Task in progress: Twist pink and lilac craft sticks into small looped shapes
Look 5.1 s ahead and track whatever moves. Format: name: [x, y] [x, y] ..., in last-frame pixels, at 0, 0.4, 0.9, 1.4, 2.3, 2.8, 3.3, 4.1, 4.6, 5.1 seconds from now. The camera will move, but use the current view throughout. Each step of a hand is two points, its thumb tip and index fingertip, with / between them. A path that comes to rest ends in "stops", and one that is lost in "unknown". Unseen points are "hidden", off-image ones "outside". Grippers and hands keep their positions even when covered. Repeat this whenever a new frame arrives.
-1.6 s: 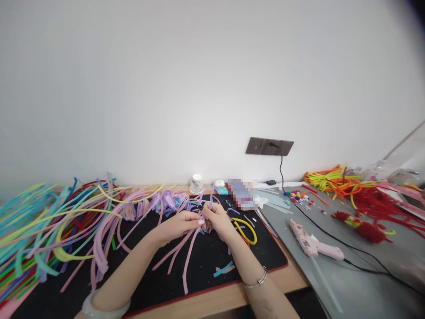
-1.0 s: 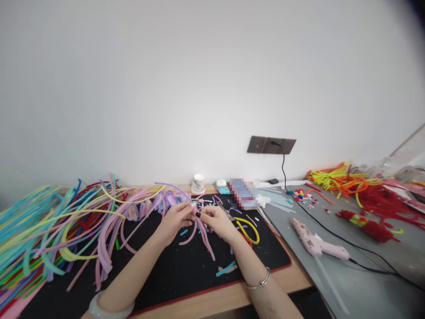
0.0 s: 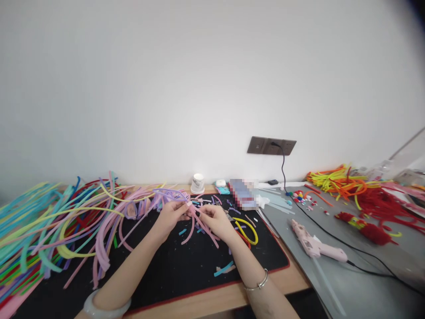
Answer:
left hand: [194, 202]/[191, 211] [196, 205]/[195, 212] [195, 208]/[196, 208] [195, 212]/[192, 215] [197, 213]/[196, 214] [195, 209]/[187, 225] [191, 207]/[183, 222] [188, 202]/[181, 217] [186, 202]/[180, 216] [190, 202]/[195, 207]
right hand: [198, 214]/[198, 219] [196, 213]/[200, 222] [197, 214]/[199, 216] [201, 213]/[204, 218] [198, 216]/[199, 227] [198, 215]/[205, 228] [196, 220]/[199, 233] [194, 223]/[196, 230] [192, 221]/[197, 231] [191, 219]/[195, 229]

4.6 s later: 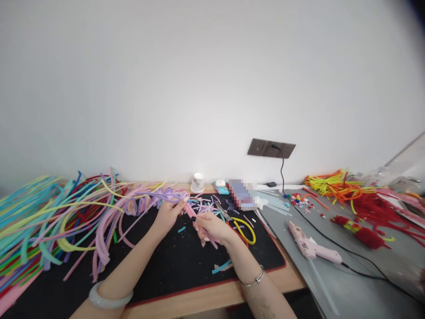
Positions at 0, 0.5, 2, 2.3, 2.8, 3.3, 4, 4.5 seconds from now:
left hand: [187, 200]/[180, 214] [191, 200]/[195, 205] [191, 205]/[187, 221] [192, 207]/[186, 222] [191, 205]/[185, 218] [194, 206]/[188, 216] [193, 207]/[186, 222] [188, 205]/[187, 218]

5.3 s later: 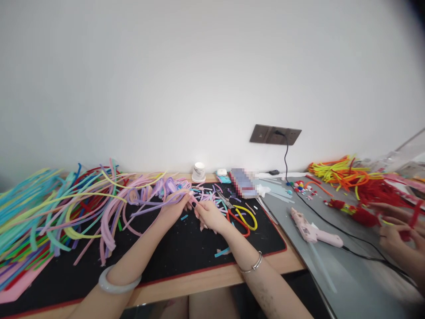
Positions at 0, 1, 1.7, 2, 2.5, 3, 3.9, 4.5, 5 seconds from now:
pink and lilac pipe cleaner bundle: [192, 200] [198, 211] [197, 208] [195, 204] [189, 200] [196, 207] [182, 193] [195, 213] [194, 208]
left hand: [191, 193]/[191, 198] [203, 207]/[196, 218] [202, 202]/[200, 199] [198, 199]/[196, 201] [190, 191]/[185, 200] [200, 202]/[197, 201] [178, 184]/[176, 190] [199, 206]/[197, 208] [196, 199]/[195, 202]
right hand: [193, 206]/[198, 216] [200, 200]/[202, 201] [207, 196]/[209, 194] [203, 199]/[205, 195] [199, 198]/[203, 201] [204, 195]/[208, 199] [210, 192]/[212, 202] [197, 210]/[198, 222] [194, 208]/[193, 216]

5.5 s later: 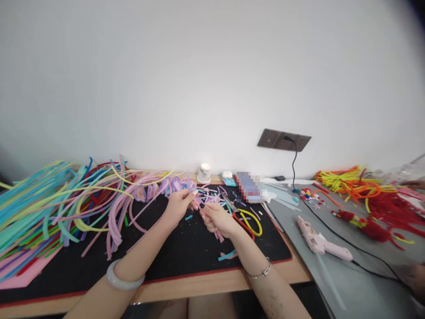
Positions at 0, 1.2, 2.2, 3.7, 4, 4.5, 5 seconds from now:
pink and lilac pipe cleaner bundle: [197, 202] [200, 203] [201, 201] [204, 198] stops
right hand: [201, 205]/[205, 215] [199, 204]/[202, 215] [205, 206]/[204, 215] [205, 200]/[206, 211] [205, 199]/[201, 208] [205, 197]/[200, 207] [205, 199]/[205, 210]

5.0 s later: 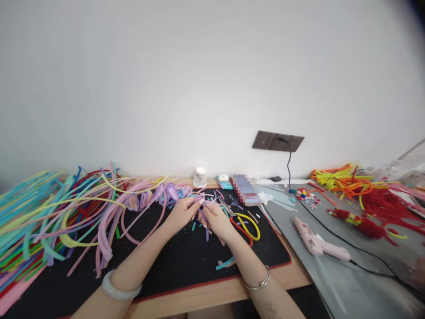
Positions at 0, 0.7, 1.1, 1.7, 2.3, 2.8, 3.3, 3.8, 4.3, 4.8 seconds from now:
pink and lilac pipe cleaner bundle: [201, 206] [200, 205] [198, 205] [198, 210] [198, 210] [197, 210] [198, 209] [197, 209] [194, 210] [199, 218]
left hand: [203, 200]/[197, 212] [199, 201]/[191, 212] [198, 200]/[190, 213] [197, 204]/[196, 214] [196, 205]/[199, 206] [197, 203]/[197, 206] [203, 205]/[198, 221] [198, 201]/[192, 218] [194, 206]/[198, 197] [207, 216]/[200, 231]
right hand: [200, 206]/[200, 217] [200, 209]/[203, 218] [201, 209]/[204, 218] [202, 217]/[201, 224] [201, 213]/[204, 222] [200, 213]/[204, 221] [197, 214]/[200, 223] [200, 215]/[203, 222] [204, 215]/[208, 222] [210, 215]/[207, 225]

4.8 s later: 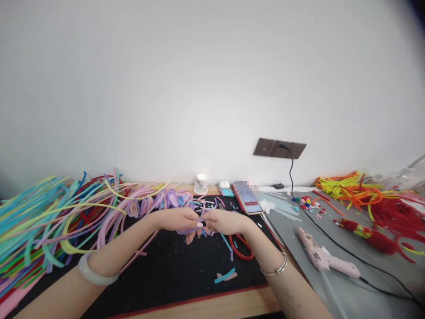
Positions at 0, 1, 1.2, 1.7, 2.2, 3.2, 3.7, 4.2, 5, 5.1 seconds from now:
pink and lilac pipe cleaner bundle: [197, 227] [194, 224] [194, 223] [195, 228] [193, 230] [194, 230] [192, 239] [193, 236] [191, 235] [190, 235]
left hand: [205, 225]/[198, 241] [193, 228]/[182, 235] [193, 228]/[183, 237] [191, 233]/[183, 244] [189, 236]/[180, 244] [193, 231]/[184, 242] [192, 242]/[184, 253] [185, 242]/[178, 250] [203, 229]/[189, 242] [201, 226]/[188, 238]
right hand: [209, 224]/[206, 234] [205, 225]/[208, 233] [204, 226]/[205, 230] [205, 230]/[208, 234] [204, 226]/[207, 238] [203, 232]/[201, 240] [203, 241]/[204, 251] [208, 238]/[211, 249] [207, 231]/[205, 241] [207, 229]/[205, 236]

